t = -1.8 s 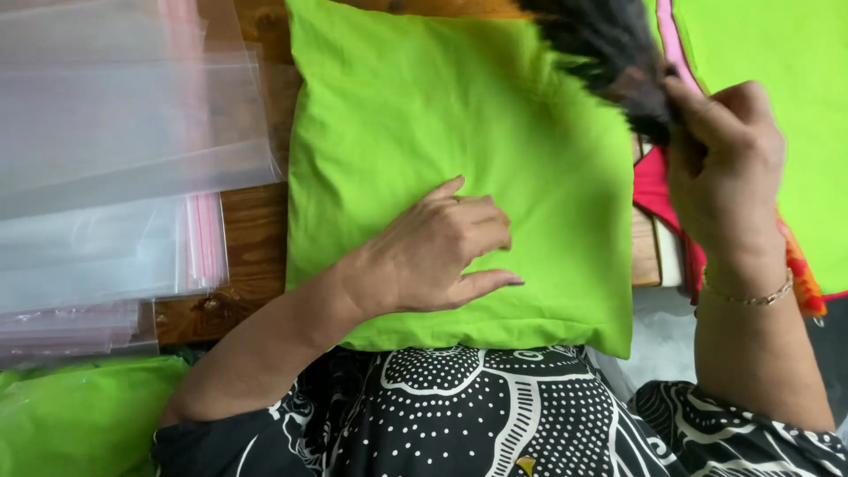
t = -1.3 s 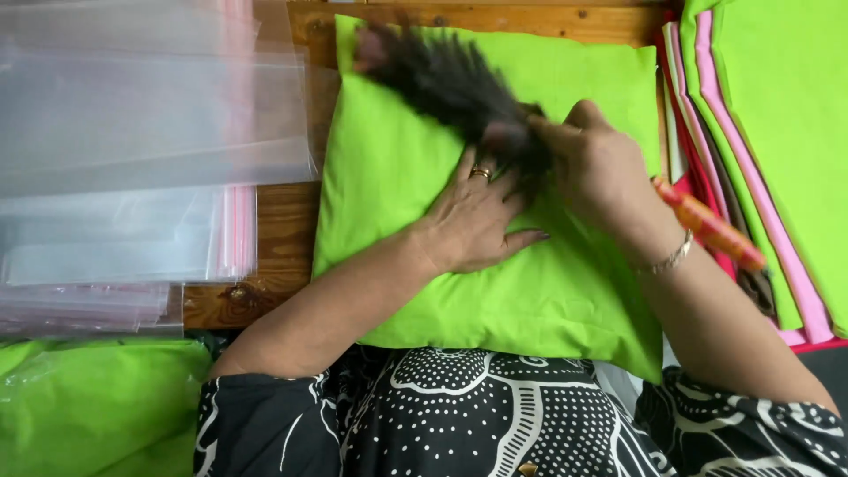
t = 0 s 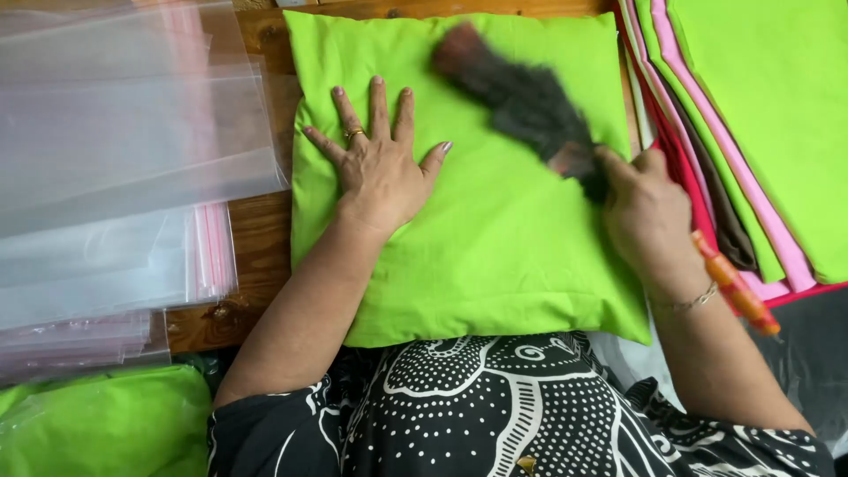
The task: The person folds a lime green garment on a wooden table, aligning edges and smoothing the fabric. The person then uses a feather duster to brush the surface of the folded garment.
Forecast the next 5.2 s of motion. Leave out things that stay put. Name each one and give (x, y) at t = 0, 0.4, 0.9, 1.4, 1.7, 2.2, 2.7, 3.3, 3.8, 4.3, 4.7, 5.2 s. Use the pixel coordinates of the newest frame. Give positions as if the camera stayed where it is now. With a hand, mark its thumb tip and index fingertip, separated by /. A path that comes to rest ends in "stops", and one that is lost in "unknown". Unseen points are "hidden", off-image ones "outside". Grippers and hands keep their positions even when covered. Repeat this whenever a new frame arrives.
lime green cushion: (464, 175) (465, 180) (472, 190) (615, 172) (487, 158) (485, 135) (492, 191) (483, 188) (485, 190) (485, 181) (479, 184) (489, 177)
feather duster with orange handle: (572, 159) (585, 133) (573, 138) (506, 172) (577, 151) (687, 102) (628, 106) (641, 107) (657, 100) (623, 113) (553, 163) (603, 101)
left hand: (448, 142)/(407, 91) (434, 140)/(400, 121) (430, 56)/(429, 71) unknown
right hand: (606, 184)/(598, 154) (576, 173)/(597, 153) (574, 211)/(580, 183) (526, 281)/(521, 273) (582, 203)/(603, 151) (710, 138)/(711, 101) (658, 145)/(656, 105) (660, 135)/(652, 92) (684, 128)/(678, 95) (663, 149)/(652, 111) (605, 187)/(585, 148) (600, 146)/(619, 146)

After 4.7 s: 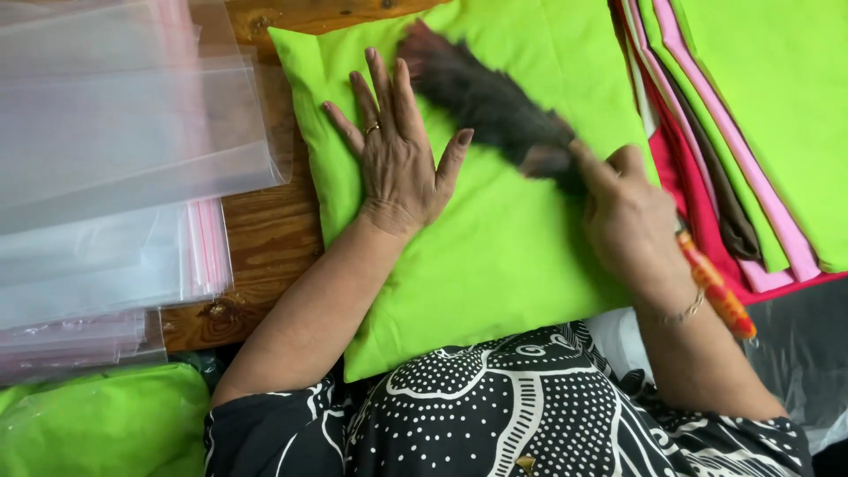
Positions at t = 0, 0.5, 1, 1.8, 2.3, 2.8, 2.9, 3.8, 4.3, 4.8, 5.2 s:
lime green cushion: (474, 179) (485, 172) (498, 145) (515, 122) (473, 181) (473, 177) (473, 183) (478, 191) (479, 185) (448, 176) (456, 166)
feather duster with orange handle: (550, 156) (601, 92) (587, 142) (681, 60) (737, 75) (642, 99) (663, 93) (543, 133) (583, 155) (511, 160) (649, 100)
left hand: (468, 136)/(398, 63) (418, 136)/(406, 127) (437, 65)/(459, 47) (536, 177)/(514, 92) (512, 213)/(497, 178) (465, 123)/(439, 61) (465, 124)/(438, 59) (464, 112)/(431, 52) (414, 103)/(394, 103) (455, 113)/(429, 67) (445, 106)/(408, 50)
right hand: (603, 180)/(583, 140) (597, 138)/(618, 138) (589, 213)/(595, 171) (717, 107)/(705, 58) (758, 105)/(762, 54) (677, 140)/(663, 91) (692, 116)/(683, 68) (590, 148)/(566, 106) (632, 184)/(606, 145) (595, 193)/(557, 143) (677, 140)/(676, 84)

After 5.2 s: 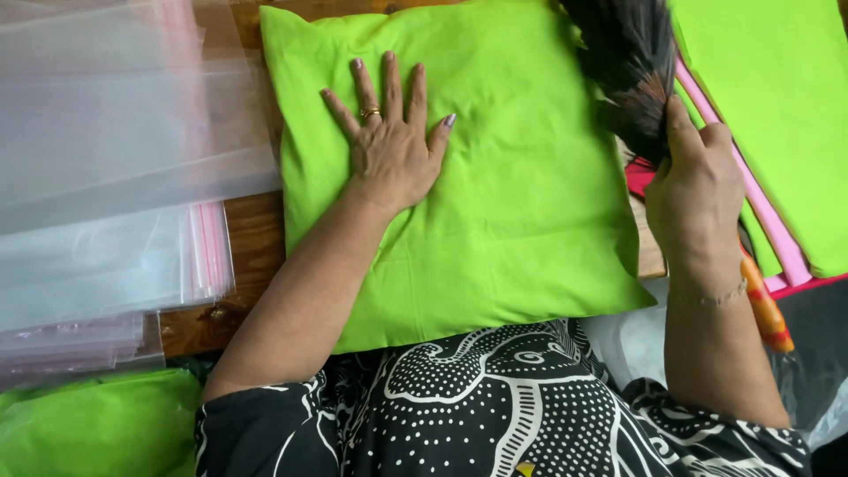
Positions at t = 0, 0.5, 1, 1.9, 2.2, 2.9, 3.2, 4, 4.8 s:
feather duster with orange handle: (647, 106) (611, 133) (568, 120) (512, 126) (559, 133) (538, 120) (521, 100) (402, 132) (492, 141)
left hand: (447, 110)/(410, 55) (388, 85)/(363, 24) (448, 118)/(407, 44) (468, 141)/(443, 87) (420, 105)/(365, 20) (450, 107)/(417, 50) (444, 106)/(435, 55) (392, 77)/(399, 109) (431, 91)/(380, 47)
right hand: (674, 145)/(672, 91) (655, 170)/(640, 120) (618, 140)/(600, 98) (623, 174)/(628, 172) (585, 222)/(577, 168) (605, 203)/(614, 203) (592, 214)/(605, 211) (482, 212)/(499, 211) (569, 217)/(533, 162)

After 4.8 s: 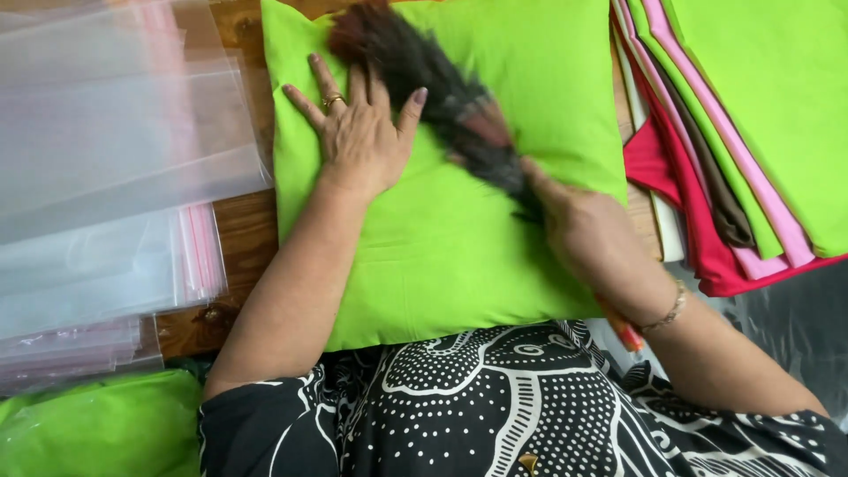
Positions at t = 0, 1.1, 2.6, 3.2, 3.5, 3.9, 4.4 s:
lime green cushion: (448, 170) (443, 174) (464, 138) (463, 196) stops
feather duster with orange handle: (484, 139) (593, 104) (637, 95) (468, 164) (606, 121) (486, 147) (480, 163)
left hand: (418, 91)/(367, 46) (462, 163)/(390, 106) (486, 169)/(479, 118) (470, 161)/(461, 115) (491, 171)/(451, 95) (470, 172)/(463, 112) (480, 178)/(424, 79)
right hand: (564, 215)/(527, 160) (569, 168)/(599, 121) (657, 151)/(638, 96) (566, 237)/(527, 180) (650, 185)/(627, 138) (584, 219)/(531, 165) (564, 225)/(521, 171)

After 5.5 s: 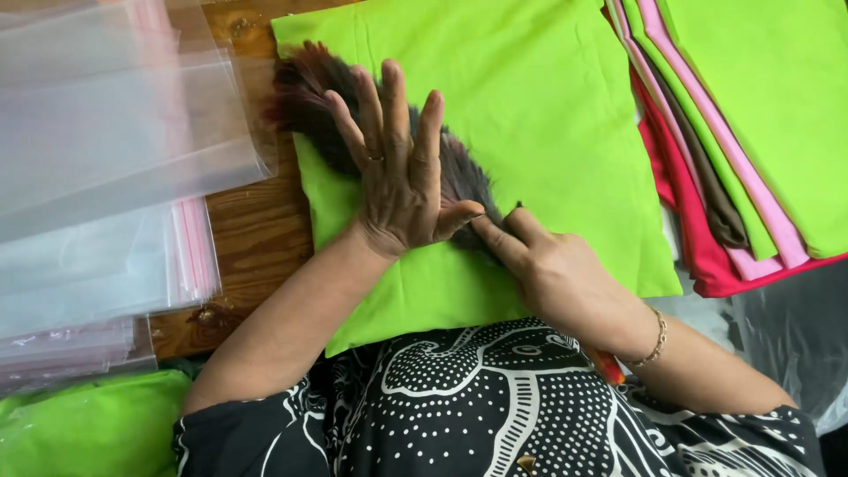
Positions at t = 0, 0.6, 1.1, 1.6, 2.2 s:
feather duster with orange handle: (444, 186) (443, 182) (450, 196) (500, 156) (479, 188)
left hand: (477, 212)/(430, 96) (468, 190)/(412, 80) (463, 181)/(401, 73) (457, 175)/(399, 68) (449, 164)/(386, 61)
right hand: (532, 256)/(485, 204) (524, 256)/(478, 206) (540, 262)/(502, 209) (554, 238)/(533, 197) (559, 268)/(535, 219)

